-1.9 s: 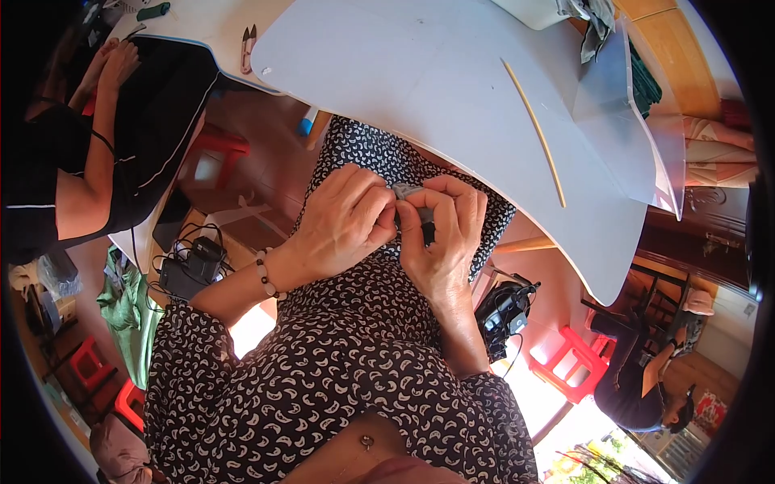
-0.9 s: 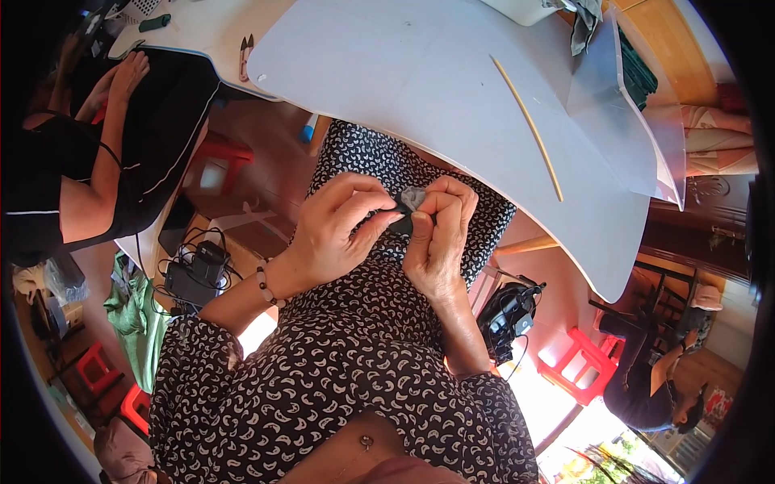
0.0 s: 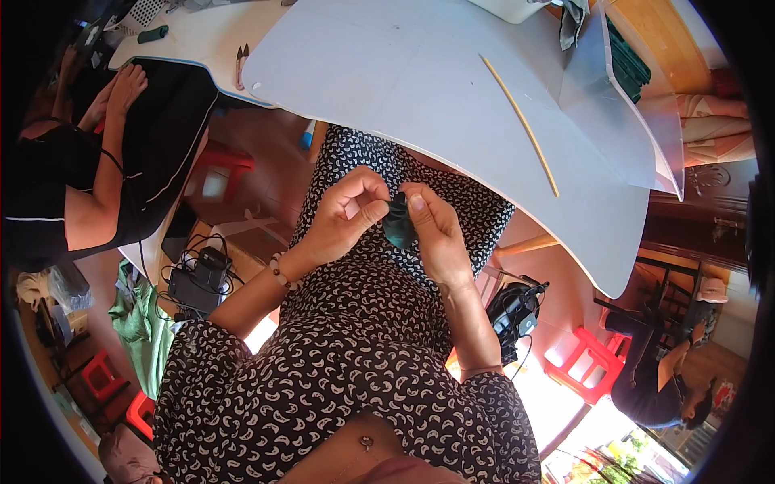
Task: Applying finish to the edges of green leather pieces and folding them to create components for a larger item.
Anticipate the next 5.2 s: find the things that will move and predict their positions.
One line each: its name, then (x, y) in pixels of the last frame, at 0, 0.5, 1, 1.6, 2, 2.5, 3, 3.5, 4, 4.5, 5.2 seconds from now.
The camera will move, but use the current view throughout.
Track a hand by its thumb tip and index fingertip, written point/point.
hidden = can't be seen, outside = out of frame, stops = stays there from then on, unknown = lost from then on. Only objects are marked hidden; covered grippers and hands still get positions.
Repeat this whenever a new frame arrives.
small green and grey fabric piece: (398, 219) (400, 222) (400, 219) (405, 213) (398, 237) (388, 214) (375, 223) (373, 239) (386, 254) (411, 247) (394, 255)
left hand: (387, 205)/(384, 202) (385, 219)/(386, 207) (382, 209)/(375, 198) (393, 217)/(389, 209) (390, 222)/(386, 217) (400, 231)/(385, 202) (372, 198)/(386, 217) (378, 211)/(390, 230) (383, 227)/(374, 244) (382, 238)/(400, 226) (380, 251)/(380, 249)
right hand: (408, 197)/(396, 197) (402, 194)/(391, 204) (426, 207)/(434, 204) (405, 216)/(415, 209) (409, 211)/(408, 219) (406, 202)/(398, 206) (404, 202)/(394, 210) (404, 244)/(399, 227) (406, 258)/(415, 252) (411, 237)/(418, 237) (413, 251)/(403, 246)

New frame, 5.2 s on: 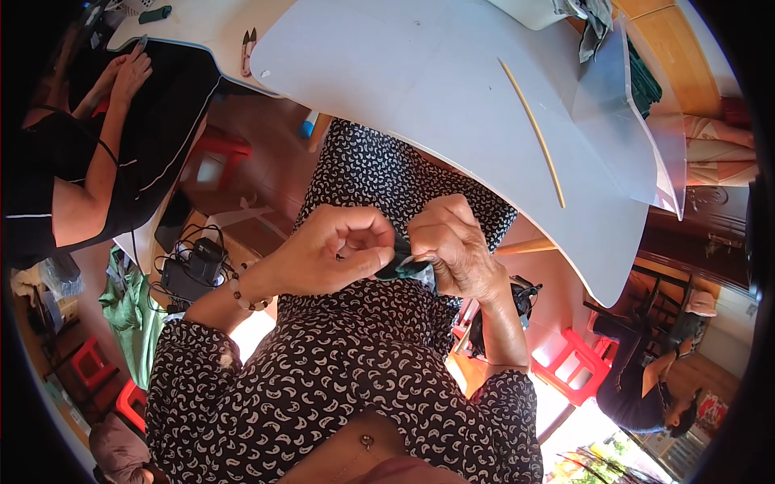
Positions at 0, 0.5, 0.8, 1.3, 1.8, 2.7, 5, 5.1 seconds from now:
small green and grey fabric piece: (402, 259) (393, 234) (396, 229) (419, 226) (414, 199) (402, 201) (408, 203) (411, 202)
left hand: (389, 254)/(388, 252) (385, 254)/(381, 239) (382, 257)/(376, 249) (407, 251)/(405, 234) (410, 219)/(408, 215) (398, 226)/(391, 217) (396, 211)/(389, 207) (394, 211)/(391, 213)
right hand: (420, 254)/(412, 250) (412, 243)/(398, 235) (416, 250)/(405, 245) (427, 240)/(428, 235) (426, 217)/(444, 209) (427, 206)/(418, 208) (423, 218)/(447, 203) (424, 220)/(454, 198)

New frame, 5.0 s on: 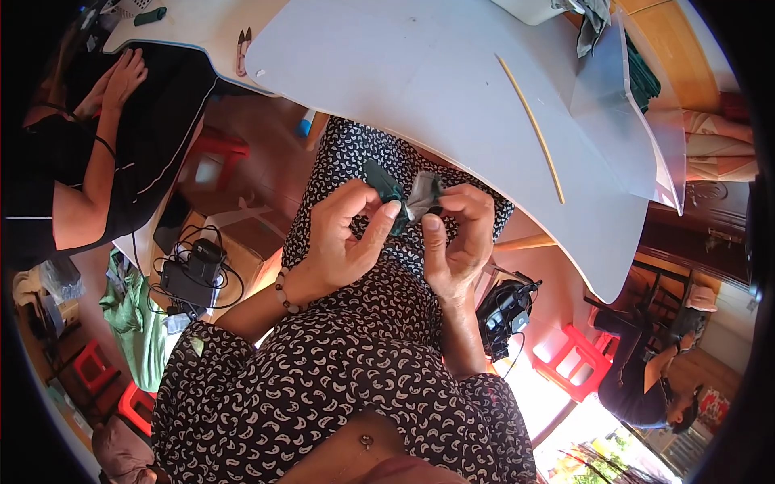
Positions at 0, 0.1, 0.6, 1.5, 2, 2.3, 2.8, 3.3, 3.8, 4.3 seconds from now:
small green and grey fabric piece: (406, 200) (409, 199) (410, 192) (416, 201) (413, 214) (412, 219) (402, 229) (407, 221) (401, 200) (408, 215)
left hand: (394, 209)/(386, 204) (392, 208)/(389, 210) (391, 204)/(384, 191) (401, 207)/(402, 196) (397, 221)/(399, 205) (397, 218)/(395, 216) (397, 215)/(391, 217) (401, 225)/(398, 212) (392, 214)/(391, 200) (403, 220)/(397, 206)
right hand: (422, 216)/(445, 200) (422, 217)/(452, 195) (417, 209)/(436, 193) (415, 214)/(430, 201) (427, 207)/(424, 201) (420, 202)/(414, 199) (414, 217)/(419, 207) (417, 206)/(420, 208) (407, 207)/(411, 210) (415, 207)/(421, 208)

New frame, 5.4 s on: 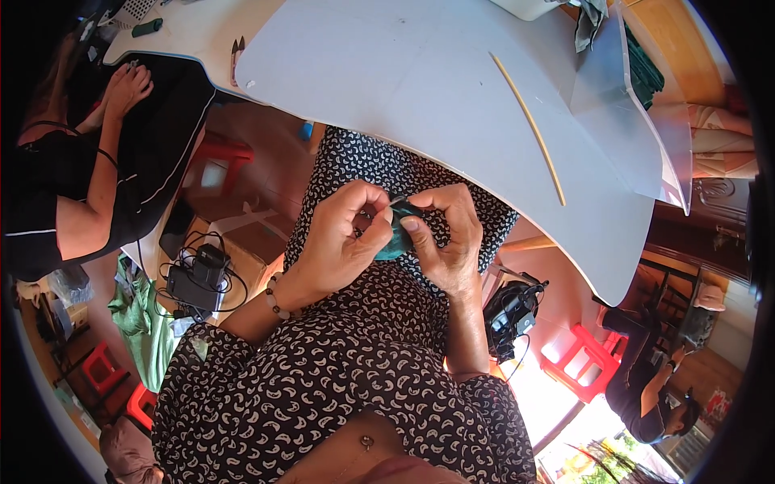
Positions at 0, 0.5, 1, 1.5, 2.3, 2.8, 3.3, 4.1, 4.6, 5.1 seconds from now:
small green and grey fabric piece: (398, 227) (398, 217) (396, 205) (391, 222) (387, 227) (399, 229) (425, 230) (395, 214) (346, 227) (361, 200)
left hand: (388, 216)/(384, 209) (383, 211)/(380, 203) (380, 212)/(378, 203) (380, 217)/(377, 214) (378, 238)/(379, 217) (382, 224)/(379, 205) (417, 225)/(415, 208) (383, 225)/(385, 208) (327, 211)/(331, 205) (345, 208)/(345, 204)
right hand: (402, 219)/(415, 207) (402, 234)/(405, 234) (398, 223)/(407, 215) (396, 237)/(405, 234) (389, 239)/(400, 238) (411, 222)/(425, 213) (440, 209)/(435, 210) (401, 227)/(411, 217) (362, 221)/(367, 211) (372, 212)/(385, 204)

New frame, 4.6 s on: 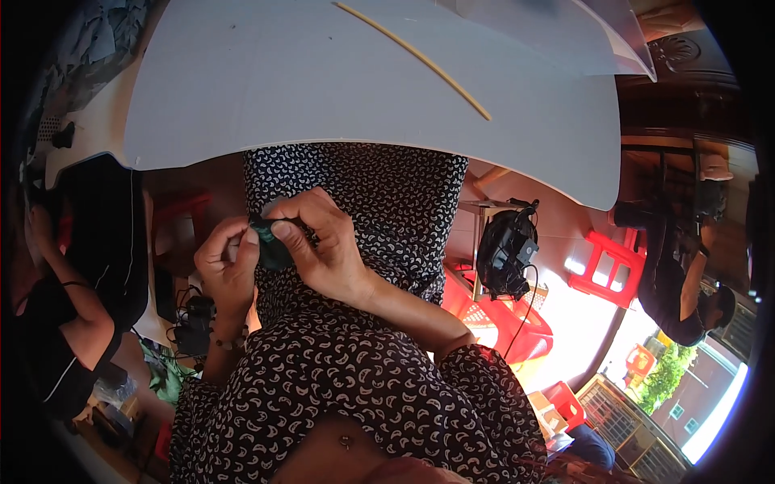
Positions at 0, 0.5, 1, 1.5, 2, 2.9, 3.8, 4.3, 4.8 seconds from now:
small green and grey fabric piece: (269, 238) (270, 209) (299, 230) (301, 219) (309, 243) (291, 217) (301, 202) (293, 185) (256, 157)
thin wooden stick: (419, 54) (419, 54) (419, 54) (419, 54) (419, 54) (419, 54) (427, 51) (438, 62) (342, 204)
left hand: (252, 230)/(253, 223) (265, 221)/(263, 217) (281, 208)/(284, 210) (299, 228)/(289, 218) (295, 226)/(297, 229) (290, 230)/(283, 230) (266, 206)/(281, 188) (262, 197)/(276, 183) (255, 183)/(245, 168)
right hand: (276, 228)/(276, 217) (280, 216)/(285, 205) (306, 195)/(303, 196) (316, 217)/(316, 211) (312, 216)/(317, 215) (300, 227)/(310, 216) (420, 84)/(431, 67) (442, 66)/(452, 60) (391, 217)/(365, 206)

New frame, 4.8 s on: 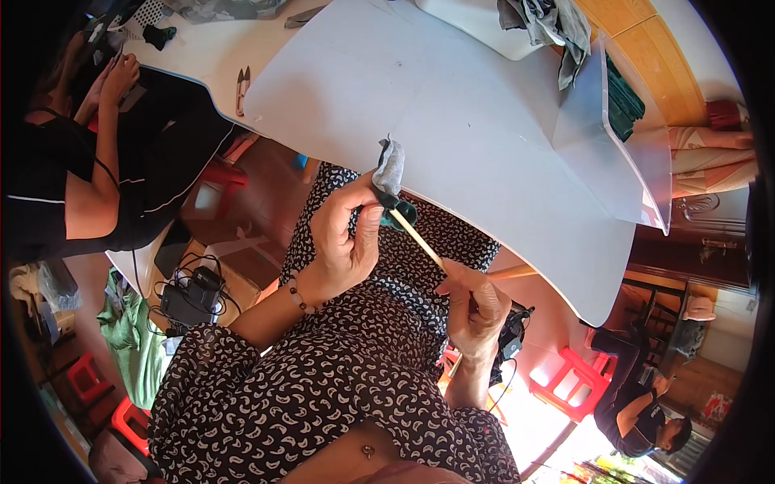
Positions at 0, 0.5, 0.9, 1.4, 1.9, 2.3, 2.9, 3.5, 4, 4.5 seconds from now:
small green and grey fabric piece: (390, 188) (395, 203) (392, 203) (393, 202) (422, 215) (420, 227) (409, 215) (408, 225) (394, 219) (391, 219)
thin wooden stick: (434, 255) (429, 263) (429, 260) (505, 192) (508, 148) stops
left hand: (379, 207)/(373, 190) (389, 216)/(372, 192) (393, 224)/(360, 171) (384, 212)/(369, 169) (403, 230)/(403, 195) (408, 232)/(408, 210) (395, 231)/(391, 212) (391, 234)/(397, 214) (387, 233)/(379, 213) (387, 238)/(386, 212)
right hand: (458, 280)/(449, 264) (444, 280)/(435, 265) (439, 273)/(434, 262) (511, 209)/(513, 196) (441, 214)/(448, 202) (427, 237)/(433, 228) (402, 248)/(412, 240) (407, 242)/(417, 231) (404, 233)/(406, 230) (401, 223)/(400, 223)

